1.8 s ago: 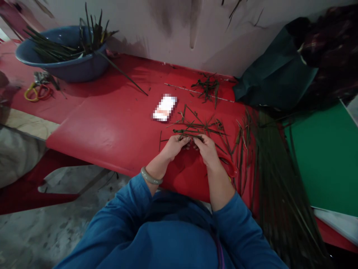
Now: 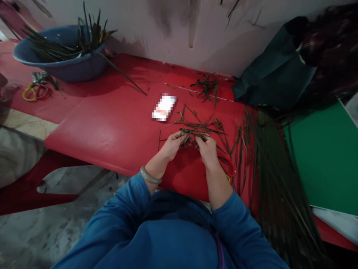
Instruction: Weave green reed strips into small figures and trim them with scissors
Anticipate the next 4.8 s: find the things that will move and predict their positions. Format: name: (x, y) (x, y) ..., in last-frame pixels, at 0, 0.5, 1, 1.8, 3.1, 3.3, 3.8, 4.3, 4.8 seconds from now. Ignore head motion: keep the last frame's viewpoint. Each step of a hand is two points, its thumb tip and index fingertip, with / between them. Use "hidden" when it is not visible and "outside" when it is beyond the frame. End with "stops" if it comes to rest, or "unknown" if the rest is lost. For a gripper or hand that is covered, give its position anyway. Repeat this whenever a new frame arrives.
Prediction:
right hand: (197, 136)/(194, 137) (196, 135)/(195, 138) (192, 138)/(189, 137) (194, 136)/(194, 134) (190, 140)/(191, 140) (191, 139)/(193, 139) (192, 138)/(193, 135) (190, 141)/(187, 136) (193, 139)/(191, 136)

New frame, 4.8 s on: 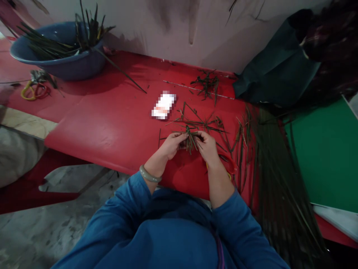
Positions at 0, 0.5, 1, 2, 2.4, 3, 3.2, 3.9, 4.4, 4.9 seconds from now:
woven green reed figure: (190, 137) (190, 138) (189, 134) (190, 131) (190, 131) (188, 129) (186, 128) (186, 128) (181, 130) (185, 132)
left hand: (189, 134)/(189, 138) (191, 136)/(189, 140) (189, 134)/(188, 134) (193, 140)/(192, 139) (193, 141)/(192, 139) (191, 138)/(190, 138) (191, 137)/(190, 137) (191, 137)/(190, 136) (185, 131)/(183, 132) (187, 133)/(185, 136)
right hand: (194, 137)/(191, 135) (197, 134)/(195, 132) (191, 137)/(189, 137) (192, 136)/(193, 137) (191, 137)/(193, 138) (191, 139)/(191, 139) (190, 139)/(191, 139) (190, 139)/(190, 140) (187, 144)/(188, 145) (189, 138)/(189, 137)

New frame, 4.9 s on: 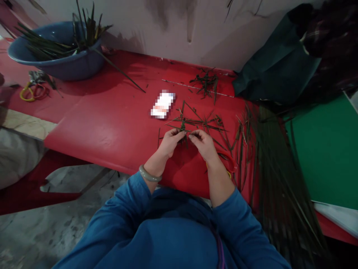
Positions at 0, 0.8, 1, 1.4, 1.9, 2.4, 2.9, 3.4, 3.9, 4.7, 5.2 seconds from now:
woven green reed figure: (183, 131) (191, 131) (199, 126) (205, 125) (198, 129) (194, 132) (190, 133) (190, 134) (188, 134) (192, 132) (188, 130)
left hand: (186, 132)/(184, 135) (191, 137)/(191, 137) (192, 137)/(191, 138) (182, 130)/(182, 130) (188, 133)/(187, 132) (191, 136)/(191, 135) (188, 133)/(188, 132) (187, 134)/(186, 133) (188, 133)/(187, 133) (189, 135)/(188, 136) (190, 134)/(189, 132)
right hand: (188, 137)/(189, 136) (191, 134)/(192, 135) (198, 131)/(199, 133) (205, 128)/(206, 130) (195, 132)/(199, 135) (190, 135)/(194, 137) (188, 136)/(191, 138) (189, 136)/(192, 130) (190, 135)/(189, 135) (195, 132)/(196, 133) (193, 136)/(189, 133)

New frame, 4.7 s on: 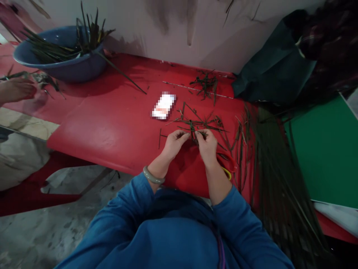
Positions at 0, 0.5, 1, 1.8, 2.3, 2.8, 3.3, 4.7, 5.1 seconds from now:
woven green reed figure: (192, 132) (189, 131) (188, 129) (199, 129) (199, 130) (198, 127) (198, 127) (187, 130) (184, 129)
left hand: (190, 135)/(189, 136) (190, 134)/(190, 132) (188, 133)/(186, 133) (191, 136)/(190, 137) (191, 136)/(190, 137) (190, 137)/(190, 138) (190, 136)/(189, 137) (185, 131)/(185, 135) (183, 129)/(182, 133)
right hand: (196, 132)/(197, 133) (194, 136)/(189, 133) (196, 132)/(195, 131) (198, 131)/(198, 133) (194, 133)/(193, 131) (193, 134)/(194, 134) (194, 133)/(194, 135) (190, 140)/(188, 139) (198, 132)/(197, 133)

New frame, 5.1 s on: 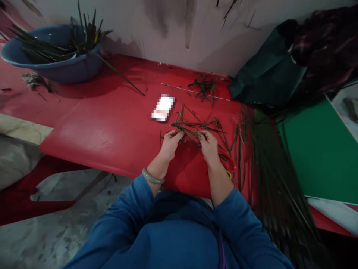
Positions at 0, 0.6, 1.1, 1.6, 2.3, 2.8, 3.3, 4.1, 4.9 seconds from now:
scissors with yellow and red handles: (223, 163) (210, 158) (222, 161) (219, 176) (213, 174) (214, 173) (215, 174) (218, 175) (215, 175)
left hand: (184, 131)/(183, 135) (186, 134)/(184, 137) (187, 136)/(184, 137) (185, 133)/(182, 134) (186, 136)/(184, 137) stops
right hand: (199, 134)/(197, 134) (216, 166)/(215, 160) (222, 171)/(227, 158) (214, 180)/(218, 164) (207, 178)/(213, 162) (209, 178)/(215, 162) (210, 178)/(215, 162) (212, 180)/(219, 164) (210, 180)/(214, 165)

